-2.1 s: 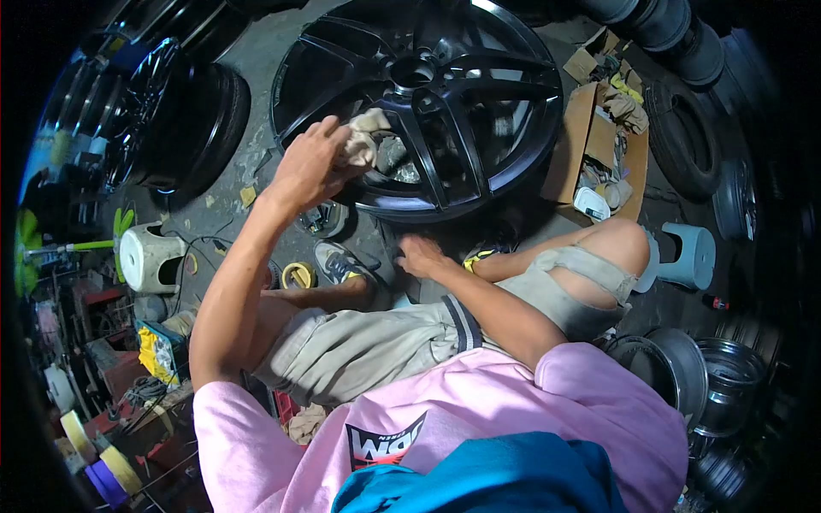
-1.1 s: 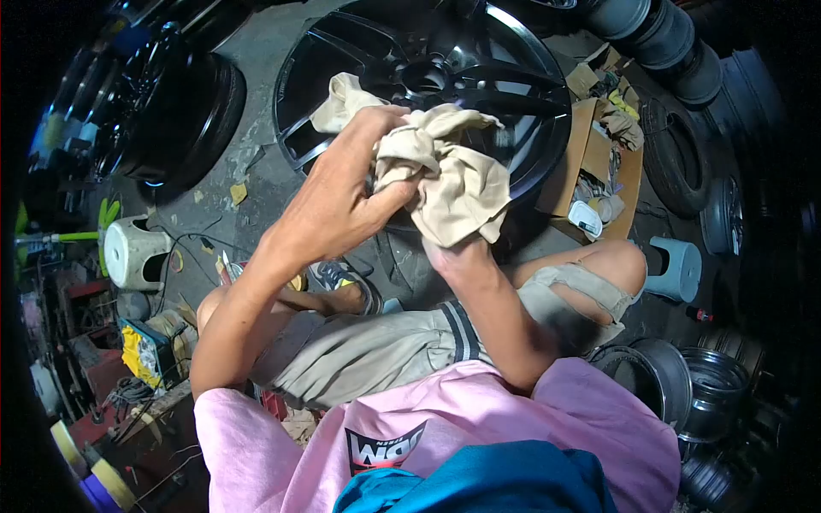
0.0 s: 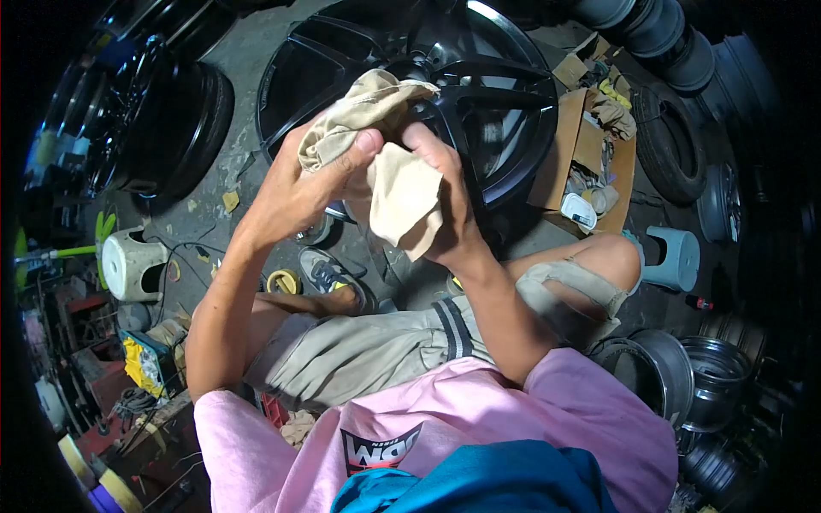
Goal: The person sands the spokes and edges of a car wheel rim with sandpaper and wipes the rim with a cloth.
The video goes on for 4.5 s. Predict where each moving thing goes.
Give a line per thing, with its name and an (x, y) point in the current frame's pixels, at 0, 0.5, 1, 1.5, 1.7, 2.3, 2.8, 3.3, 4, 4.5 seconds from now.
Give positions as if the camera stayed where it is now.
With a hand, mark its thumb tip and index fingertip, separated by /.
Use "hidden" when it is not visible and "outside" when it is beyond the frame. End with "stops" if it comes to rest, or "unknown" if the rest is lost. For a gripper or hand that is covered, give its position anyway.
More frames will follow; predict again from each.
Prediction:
beige cloth rag: (382, 154) (376, 151) (378, 157) (405, 143) (410, 156) (336, 135) (343, 122) (344, 133) stops
grey and yellow sandpaper piece: hidden hidden hidden hidden hidden (500, 164) (470, 213) (446, 226) (435, 225) (439, 226)
left hand: (382, 146)/(384, 119) (374, 137)/(366, 119) (359, 98)/(355, 110) (386, 155)/(388, 120) (389, 166)/(400, 111) (315, 112)/(308, 93) (341, 107)/(312, 83) (352, 100)/(318, 88) stops
right hand: (362, 196)/(378, 151) (372, 161)/(364, 134) (371, 148)/(357, 121) (403, 117)/(403, 96) (421, 132)/(411, 106) (491, 167)/(492, 161) (477, 226)/(479, 215) (464, 245)/(448, 225) (457, 243)/(438, 223) (464, 244)/(444, 222)

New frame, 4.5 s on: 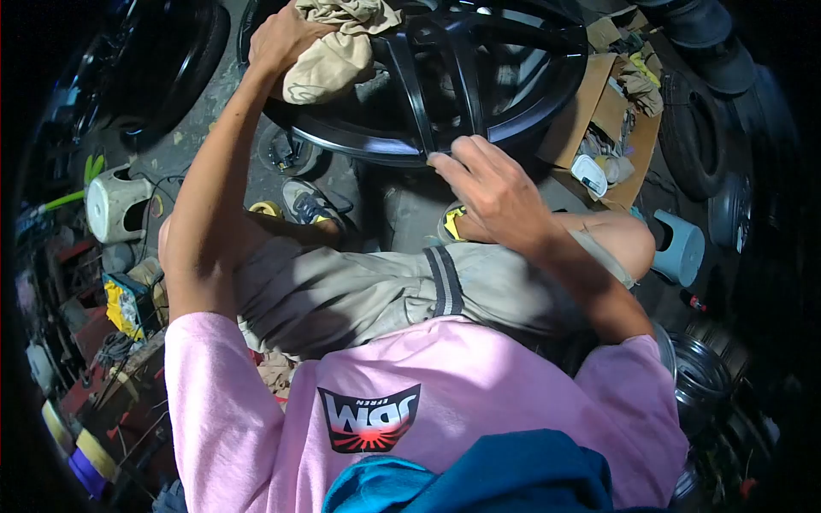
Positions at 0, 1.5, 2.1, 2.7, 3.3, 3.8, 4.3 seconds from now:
grey and yellow sandpaper piece: (434, 160) (429, 158) (485, 154) (449, 153) (455, 150) (444, 147) (450, 148)
right hand: (461, 186)/(439, 156) (453, 179)/(437, 160) (466, 152)/(463, 155) (428, 148)/(454, 143) (440, 155)/(458, 140) (428, 156)/(445, 138) (433, 156)/(451, 140)

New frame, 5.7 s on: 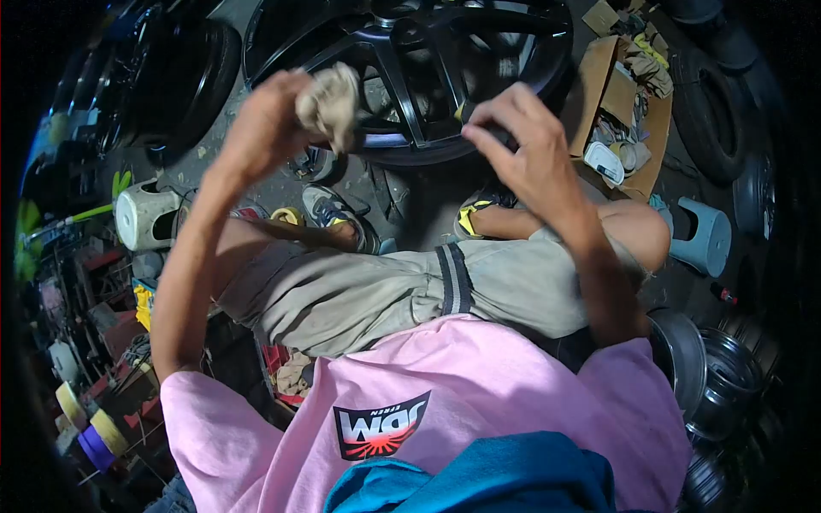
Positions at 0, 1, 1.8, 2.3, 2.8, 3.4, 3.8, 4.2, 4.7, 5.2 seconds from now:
beige cloth rag: (330, 105) (368, 37) (362, 32) (362, 35) (361, 35) (362, 33) (362, 32) (363, 31) (363, 31) (368, 22)
grey and yellow sandpaper piece: (463, 114) (417, 150) (409, 149) (411, 151) (421, 152) (419, 153) (409, 150) (406, 142) (403, 140) (420, 156)
left hand: (306, 132)/(318, 94) (348, 15)/outside (352, 17)/outside (350, 15)/outside (352, 16)/outside (350, 18)/outside (350, 14)/outside (350, 18)/outside (349, 12)/outside (339, 9)/outside
right hand: (474, 133)/(482, 122) (450, 171)/(421, 146) (455, 177)/(417, 144) (457, 181)/(419, 147) (464, 178)/(427, 149) (461, 176)/(426, 149) (449, 173)/(415, 147) (423, 166)/(410, 137) (419, 160)/(407, 134) (457, 176)/(424, 144)

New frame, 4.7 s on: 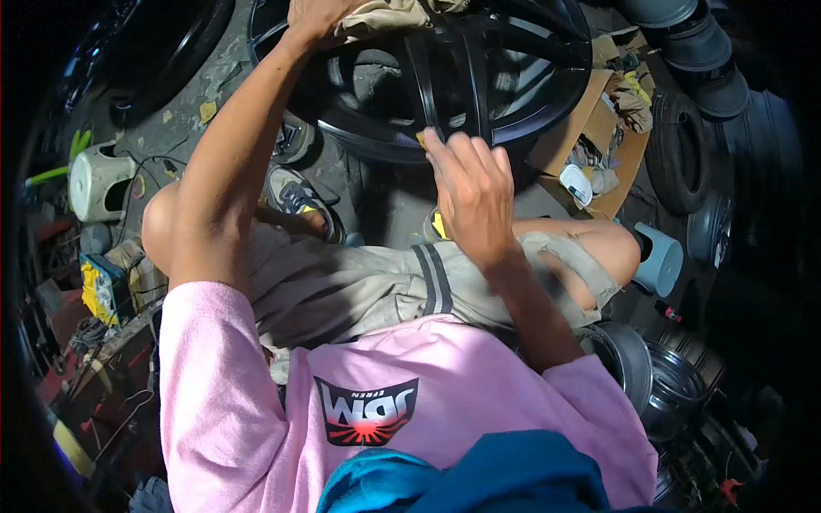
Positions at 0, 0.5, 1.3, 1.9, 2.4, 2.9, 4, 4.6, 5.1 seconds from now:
beige cloth rag: (387, 15) (395, 8) (458, 21) (265, 93) outside (361, 5) stops
grey and yellow sandpaper piece: (423, 140) (438, 160) (531, 156) (575, 148) (563, 155) (565, 167) (528, 161) (484, 166) (452, 163)
left hand: outside outside (427, 77)/(462, 37) (243, 21)/(261, 11) (370, 40)/(391, 2) (405, 170)/(448, 136) (437, 181)/(484, 143) (371, 66)/(398, 38) (257, 13)/(259, 3)
right hand: (435, 164)/(430, 135) (471, 186)/(446, 149) (532, 167)/(527, 153) (582, 152)/(573, 143) (566, 159)/(567, 155) (549, 162)/(562, 170) (517, 167)/(531, 166) (494, 184)/(491, 157) (463, 184)/(458, 157)

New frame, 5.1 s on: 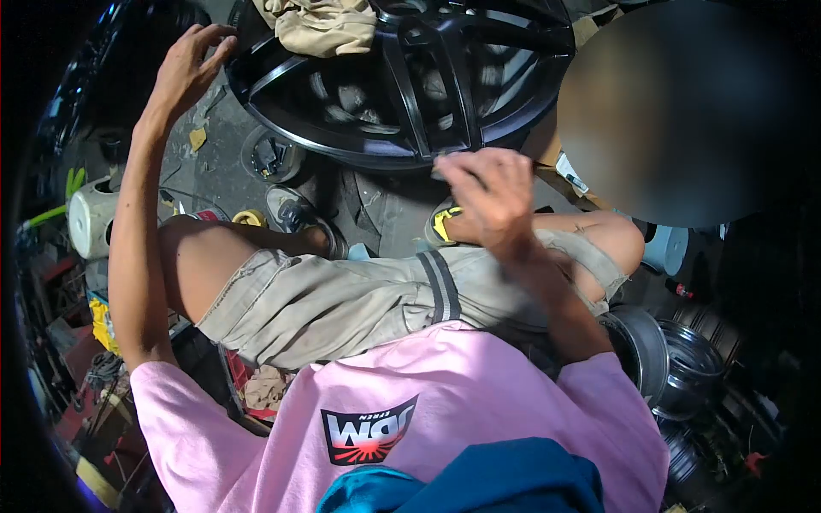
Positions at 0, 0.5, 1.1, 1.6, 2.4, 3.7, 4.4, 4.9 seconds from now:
grey and yellow sandpaper piece: (443, 168) (469, 155) (468, 148) (511, 130) (468, 143) (464, 147) (449, 119) (445, 101)
left hand: (229, 39)/(230, 29) (262, 47)/(260, 30) (299, 79)/(272, 17) (305, 78)/(276, 21) (357, 58)/(341, 0) (303, 55)/(304, 5) (281, 73)/(274, 39) (254, 71)/(254, 38)
right hand: (456, 188)/(448, 161) (479, 172)/(475, 150) (475, 167)/(470, 146) (506, 138)/(503, 125) (467, 156)/(490, 132) (473, 175)/(459, 138) (457, 142)/(453, 117) (445, 100)/(446, 88)

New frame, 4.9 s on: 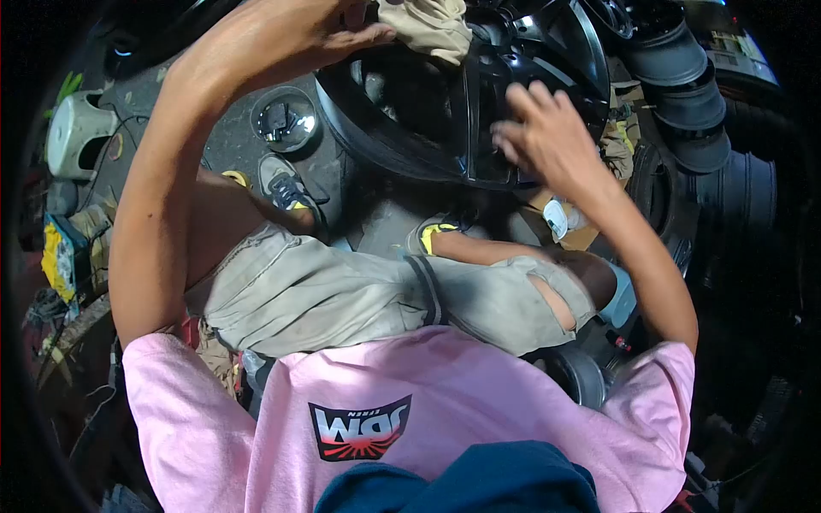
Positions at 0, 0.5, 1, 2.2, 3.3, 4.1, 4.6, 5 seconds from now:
grey and yellow sandpaper piece: (500, 136) (494, 103) (501, 168) (482, 107) (493, 72) (497, 65) (531, 159) (495, 191)
left hand: (387, 35)/(392, 1) (390, 44)/(387, 17) (393, 34)/(369, 22) (378, 28)/(363, 18) (362, 24)/(343, 11) (354, 29)/(331, 24) (383, 34)/(366, 23) (382, 41)/(366, 32)
right hand: (503, 135)/(504, 125) (496, 113)/(503, 105) (495, 188)/(489, 173) (479, 95)/(484, 86) (505, 88)/(501, 72) (508, 80)/(506, 71) (528, 192)/(530, 169) (490, 213)/(491, 187)

